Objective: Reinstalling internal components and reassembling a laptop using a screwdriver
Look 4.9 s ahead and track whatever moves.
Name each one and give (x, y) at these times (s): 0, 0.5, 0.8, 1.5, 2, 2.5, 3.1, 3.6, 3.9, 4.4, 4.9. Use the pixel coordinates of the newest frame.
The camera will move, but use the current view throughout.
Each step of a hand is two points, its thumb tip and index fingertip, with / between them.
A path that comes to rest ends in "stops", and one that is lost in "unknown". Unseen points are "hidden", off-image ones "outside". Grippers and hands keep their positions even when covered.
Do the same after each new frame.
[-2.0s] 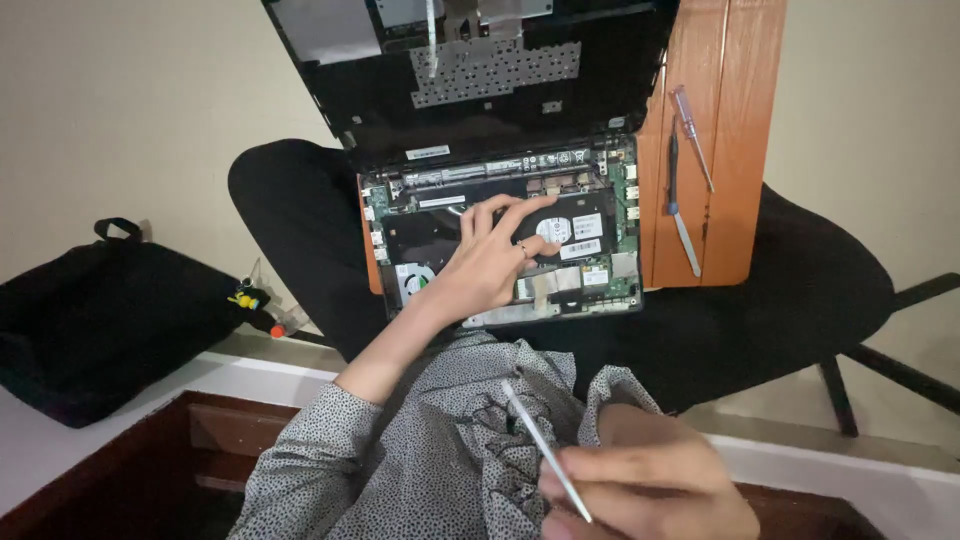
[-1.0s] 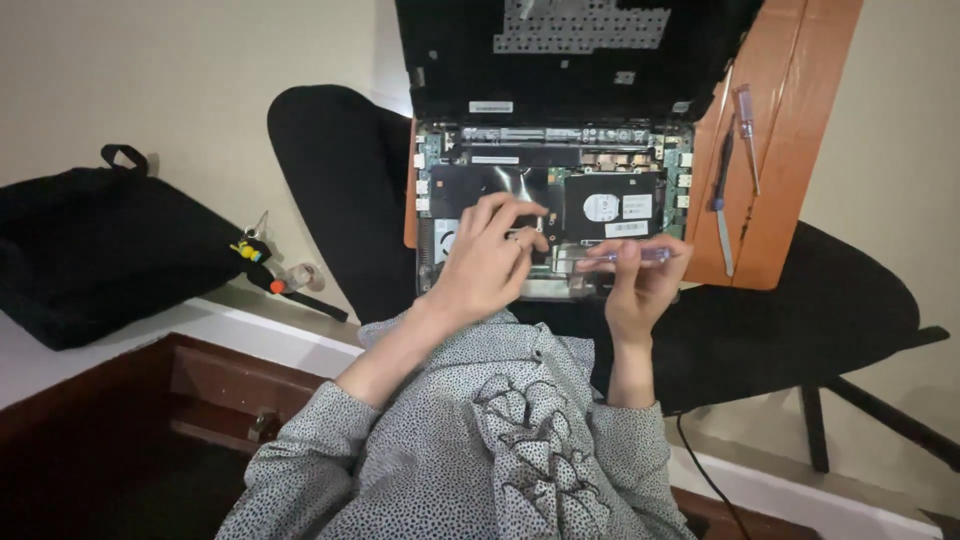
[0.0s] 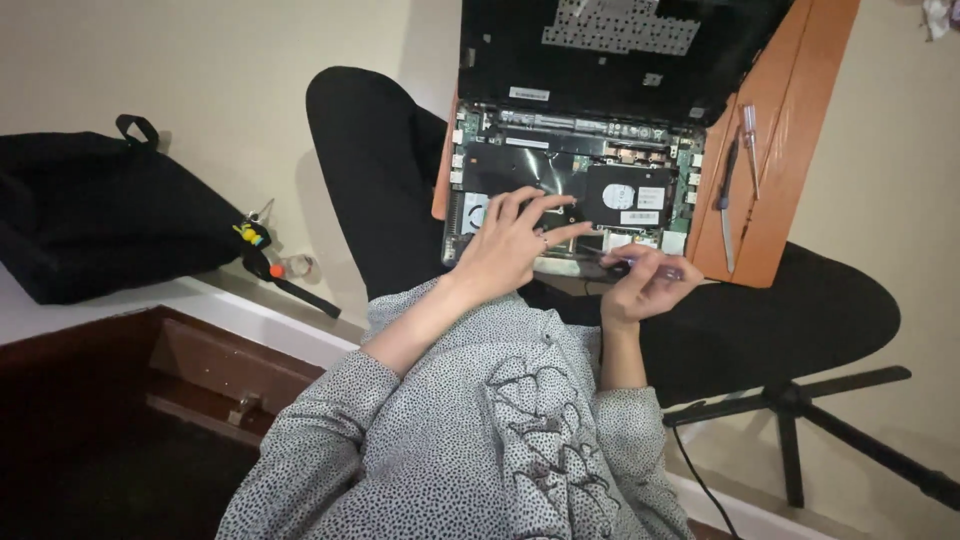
purple-handled screwdriver: (627, 262) (630, 263) (643, 245) (638, 243) (638, 241) (640, 242) (638, 236) (657, 244) (669, 254) (648, 246) (685, 258)
left hand: (536, 233)/(584, 228) (538, 235)/(568, 229) (539, 232)/(586, 234) (563, 253)/(601, 254) (549, 222)/(563, 237) (548, 220)/(580, 223) (548, 222)/(579, 225) (548, 221)/(579, 225) (548, 221)/(581, 224) (549, 219)/(583, 220) (549, 220)/(575, 227)
right hand: (656, 258)/(660, 263) (644, 242)/(661, 258) (678, 240)/(688, 248) (662, 234)/(660, 236) (667, 226)/(667, 229) (667, 225)/(667, 230) (665, 220)/(666, 227) (696, 234)/(693, 235) (714, 245)/(705, 244) (677, 229)/(676, 231) (728, 223)/(705, 224)

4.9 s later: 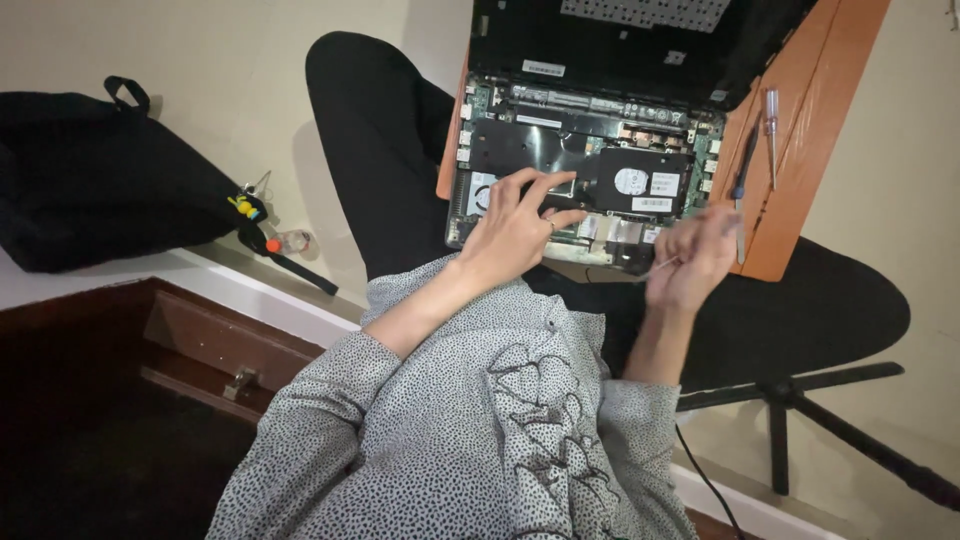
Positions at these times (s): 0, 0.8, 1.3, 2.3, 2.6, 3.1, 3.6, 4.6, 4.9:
purple-handled screwdriver: (690, 249) (636, 232) (636, 230) (648, 225) (646, 217) (643, 217) (643, 217) (649, 220) (641, 220)
right hand: (737, 214)/(713, 215) (596, 227)/(606, 221) (598, 226)/(606, 220) (659, 203)/(649, 202) (676, 209)/(663, 203) (669, 208)/(656, 204) (671, 206)/(655, 204) (672, 211)/(662, 206) (658, 209)/(651, 208)

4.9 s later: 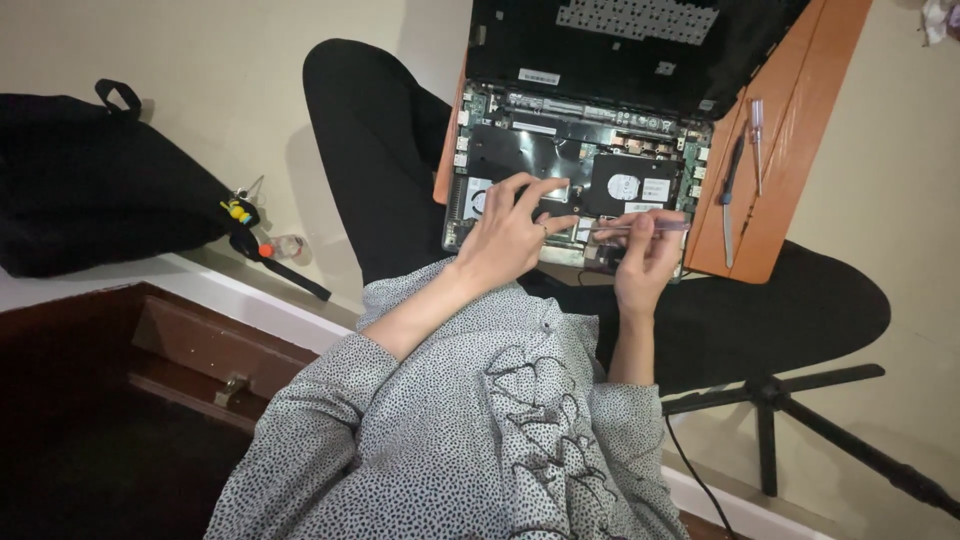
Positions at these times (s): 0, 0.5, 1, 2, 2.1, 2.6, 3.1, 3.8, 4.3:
purple-handled screwdriver: (633, 226) (638, 229) (672, 208) (534, 145) (532, 144) (539, 141) outside outside outside
black laptop keyboard top cover: (629, 25) (629, 25) (629, 25) (629, 25) (629, 25) (629, 25) (632, 5) (640, 5) outside
left hand: (546, 212)/(572, 219) (543, 211)/(570, 221) (531, 213)/(561, 221) (481, 194)/(500, 175) (481, 194)/(499, 177) (481, 193)/(499, 172) (487, 209)/(496, 172) (487, 209)/(507, 180) (485, 208)/(506, 181)
right hand: (649, 216)/(642, 215) (657, 219)/(650, 217) (698, 192)/(679, 193) (527, 152)/(524, 137) (528, 149)/(525, 134) (533, 146)/(527, 132) outside outside outside

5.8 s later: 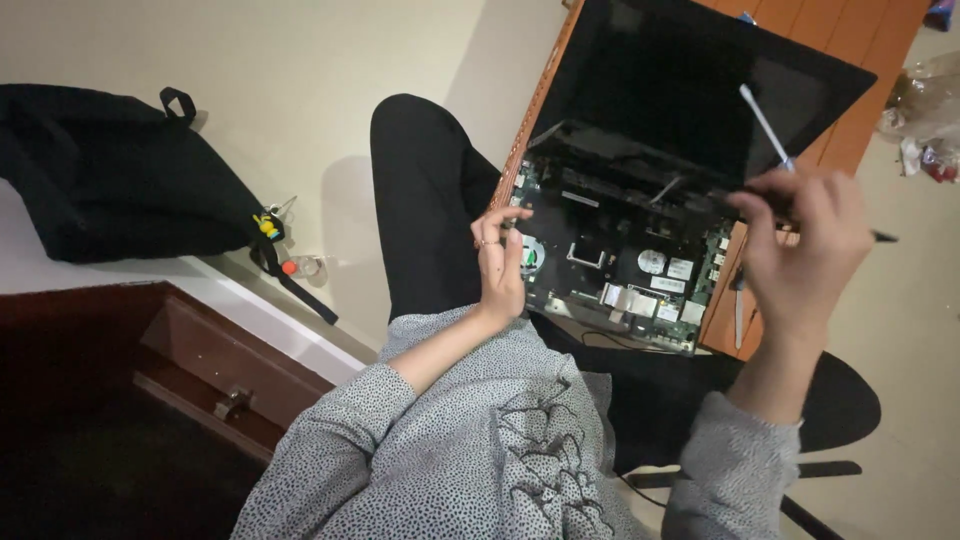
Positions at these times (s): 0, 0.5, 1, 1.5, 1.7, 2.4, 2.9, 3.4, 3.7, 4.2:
purple-handled screwdriver: (783, 156) (688, 284) (635, 318) (614, 324) (612, 326) (610, 316) (720, 334) (746, 255) (746, 245) hidden
black laptop keyboard top cover: (667, 180) (635, 239) (624, 250) (621, 254) (620, 254) (618, 250) (613, 248) (612, 252) stops
left hand: (516, 233)/(525, 213) (479, 231)/(485, 211) (493, 228)/(483, 208) (515, 226)/(504, 200) (516, 228)/(506, 200) (509, 230)/(508, 204) (504, 225)/(514, 207) (502, 239)/(522, 192) (505, 244)/(524, 187) (562, 224)/(549, 171)
right hand: (743, 192)/(758, 184) (666, 294)/(668, 299) (630, 321)/(618, 322) (617, 326)/(606, 328) (615, 329)/(602, 328) (604, 329)/(597, 321) (702, 334)/(705, 314) (729, 274)/(733, 254) (732, 268)/(741, 244) (690, 242)/(710, 220)

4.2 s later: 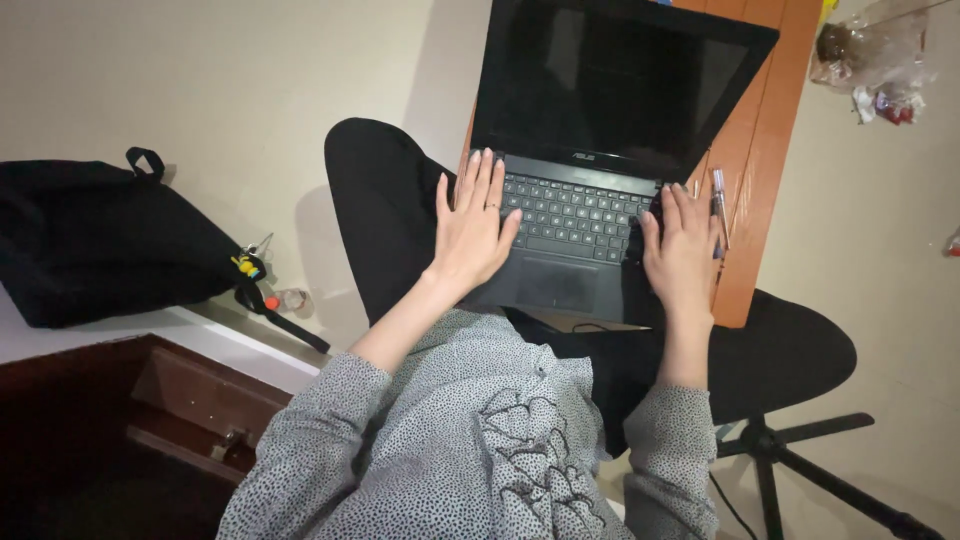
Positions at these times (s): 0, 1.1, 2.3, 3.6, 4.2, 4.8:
black ASUS laptop: (582, 164) (588, 158) (581, 139) stops
black laptop keyboard top cover: (570, 237) (572, 230) (565, 237) (584, 228) (590, 219) (596, 207)
left hand: (519, 212)/(500, 164) (491, 200)/(463, 158) (475, 197)/(462, 166) (471, 213)/(473, 175) (449, 179)/(466, 178) (469, 181)/(471, 141)
right hand: (645, 213)/(662, 189) (657, 214)/(693, 186) (661, 209)/(682, 207) (673, 208)/(692, 207) (669, 204)/(692, 218) (680, 195)/(692, 211)

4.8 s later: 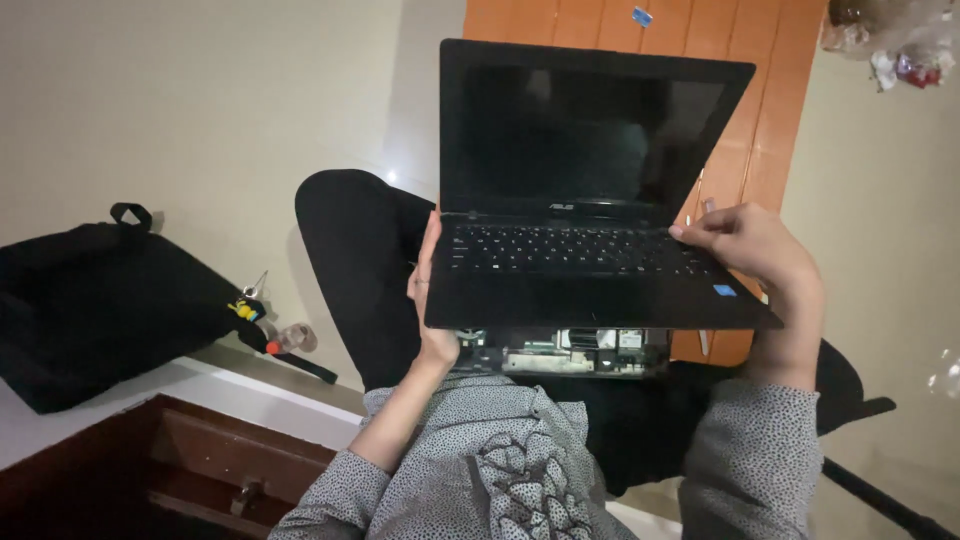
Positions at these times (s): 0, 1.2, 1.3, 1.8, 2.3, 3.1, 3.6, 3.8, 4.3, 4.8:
black laptop keyboard top cover: (588, 267) (570, 276) (567, 287) (554, 290) (555, 289) (551, 290) (549, 290) (543, 288) stops
left hand: (444, 270)/(444, 218) (433, 259)/(436, 218) (434, 270)/(440, 232) (444, 276)/(434, 238) (446, 272)/(437, 241) (441, 272)/(439, 235) (435, 283)/(435, 238) (424, 284)/(435, 239) (439, 272)/(437, 241) (466, 311)/(436, 245)
right hand: (681, 235)/(696, 247) (652, 273)/(648, 233) (654, 266)/(651, 225) (657, 283)/(662, 238) (660, 287)/(668, 240) (684, 293)/(678, 249) (642, 277)/(667, 243) (636, 277)/(663, 243) (638, 279)/(656, 248) (626, 305)/(655, 249)

